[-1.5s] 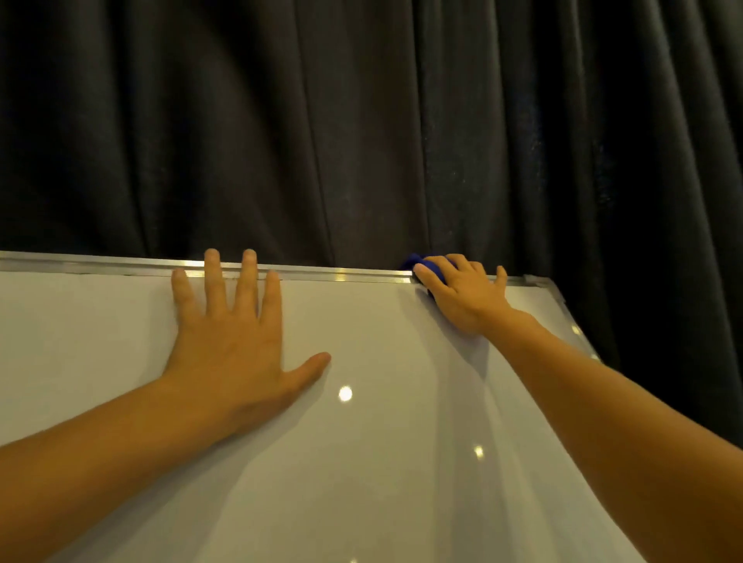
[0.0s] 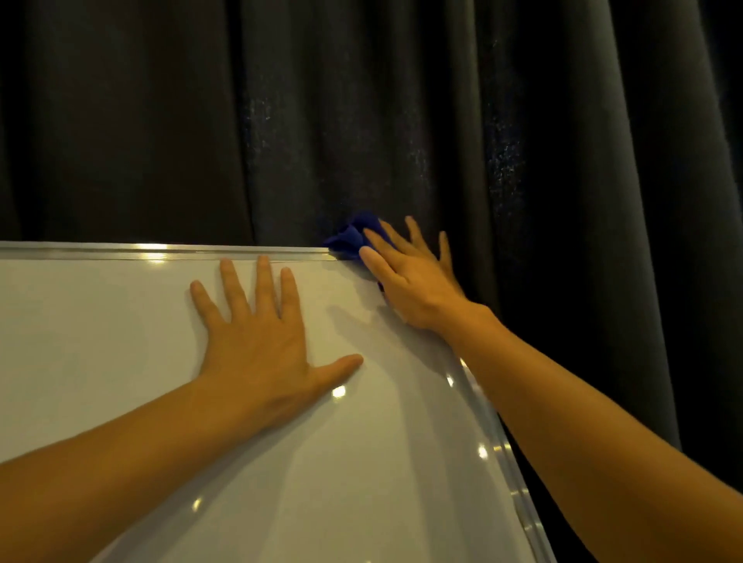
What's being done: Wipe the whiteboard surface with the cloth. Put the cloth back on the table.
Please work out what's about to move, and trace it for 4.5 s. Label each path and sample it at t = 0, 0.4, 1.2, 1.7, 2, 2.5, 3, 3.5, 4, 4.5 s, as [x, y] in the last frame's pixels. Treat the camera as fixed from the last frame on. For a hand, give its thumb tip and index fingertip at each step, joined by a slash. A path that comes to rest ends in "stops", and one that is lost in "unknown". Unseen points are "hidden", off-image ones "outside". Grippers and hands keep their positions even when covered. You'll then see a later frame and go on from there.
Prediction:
blue cloth: [360, 237] [364, 226] [410, 362] [541, 539] outside hidden hidden hidden hidden hidden
left hand: [356, 353]/[281, 262] [345, 357]/[271, 261] [328, 346]/[263, 263] [351, 354]/[279, 264] [463, 562]/[377, 409] unknown
right hand: [366, 254]/[370, 225] [386, 214]/[394, 194] [427, 323]/[420, 360] [537, 507]/[556, 510] outside unknown

